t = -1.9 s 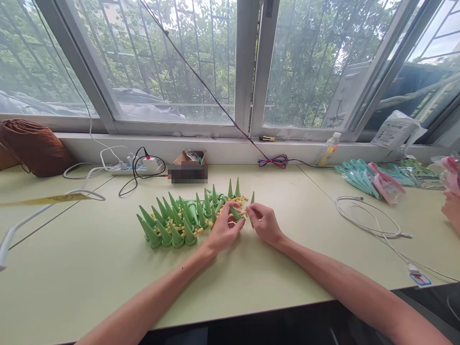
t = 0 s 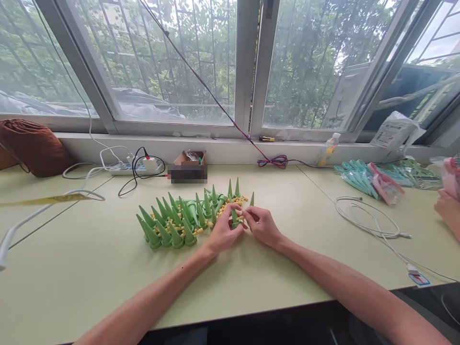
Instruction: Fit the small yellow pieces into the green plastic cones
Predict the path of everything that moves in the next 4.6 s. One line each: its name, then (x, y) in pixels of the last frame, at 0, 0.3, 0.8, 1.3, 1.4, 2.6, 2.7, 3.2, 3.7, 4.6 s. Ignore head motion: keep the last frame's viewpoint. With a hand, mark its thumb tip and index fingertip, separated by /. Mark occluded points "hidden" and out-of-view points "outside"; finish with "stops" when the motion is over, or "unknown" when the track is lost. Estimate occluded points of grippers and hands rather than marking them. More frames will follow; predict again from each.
right hand: (243, 211)/(241, 220) (244, 211)/(243, 220) (244, 212)/(243, 221) (242, 213)/(240, 220) (242, 213)/(241, 220) (240, 215)/(241, 224) (240, 215)/(242, 226) (240, 217)/(247, 229) (241, 215)/(244, 227) (242, 214)/(245, 224)

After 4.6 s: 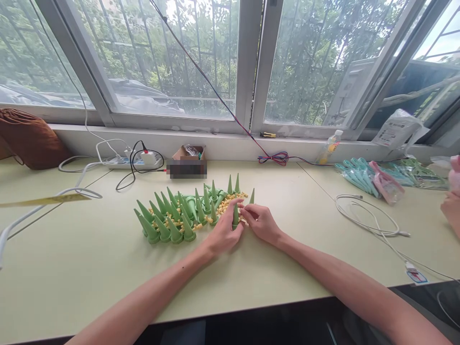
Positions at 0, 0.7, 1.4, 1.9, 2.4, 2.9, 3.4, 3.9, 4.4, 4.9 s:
left hand: (243, 222)/(245, 202) (243, 221)/(243, 200) (243, 223)/(244, 200) (243, 220)/(243, 200) (244, 220)/(243, 200) (244, 219)/(244, 199) (244, 214)/(243, 197) (243, 212)/(241, 196) (241, 211)/(240, 197) (238, 207)/(238, 198)

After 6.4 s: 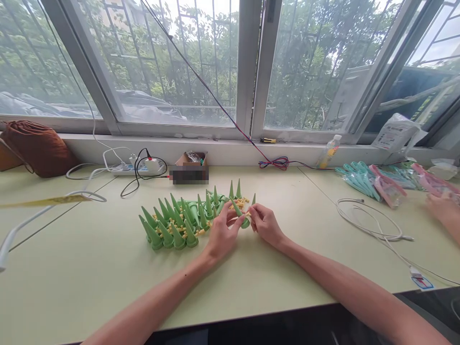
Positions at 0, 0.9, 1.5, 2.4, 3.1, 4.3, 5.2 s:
green plastic cone: (241, 217) (245, 219) (247, 221) (244, 219) (246, 221) (250, 215) (252, 223)
left hand: (245, 216)/(241, 203) (251, 225)/(247, 230) (252, 228)/(251, 227) (250, 221)/(251, 217) (251, 223)/(252, 220) (251, 222)/(247, 213) (251, 220)/(250, 222)
right hand: (249, 208)/(250, 217) (247, 209)/(255, 224) (246, 211)/(255, 226) (249, 208)/(257, 227) (248, 209)/(259, 228) (254, 204)/(261, 226) (249, 208)/(259, 230)

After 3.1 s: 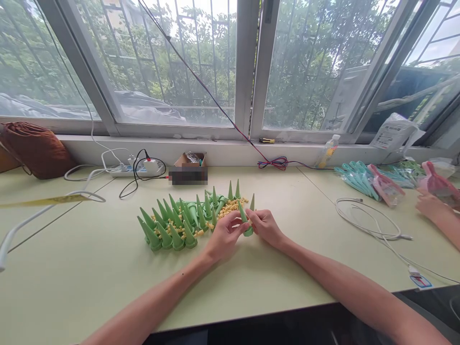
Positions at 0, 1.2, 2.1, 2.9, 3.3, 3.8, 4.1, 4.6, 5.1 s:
green plastic cone: (245, 221) (249, 216) (251, 224) (254, 234) (254, 234) (254, 232) (254, 233) (250, 232) (248, 227)

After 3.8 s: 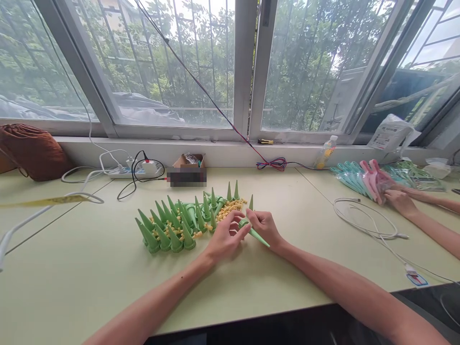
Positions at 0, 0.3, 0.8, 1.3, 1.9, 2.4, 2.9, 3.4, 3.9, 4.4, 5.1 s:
green plastic cone: (253, 233) (252, 234) (249, 233) (247, 229) (246, 225) (247, 221) (248, 219) (249, 224) (248, 226) (247, 224) (246, 221)
left hand: (250, 225)/(246, 220) (252, 226)/(248, 222) (251, 232)/(249, 222) (251, 230)/(249, 218) (248, 229)/(250, 219) (251, 228)/(244, 218) (246, 220)/(249, 227) (247, 221)/(249, 231) (252, 232)/(248, 217) (252, 235)/(244, 210) (252, 236)/(240, 202)

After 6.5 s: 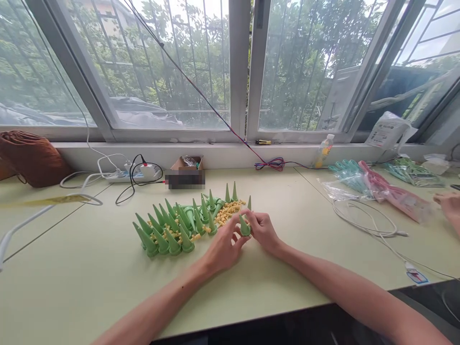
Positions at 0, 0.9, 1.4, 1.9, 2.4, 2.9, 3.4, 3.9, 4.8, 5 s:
left hand: (248, 236)/(248, 211) (244, 232)/(257, 218) (248, 226)/(243, 211) (246, 223)/(248, 217) (246, 222)/(247, 221) (250, 230)/(248, 222) stops

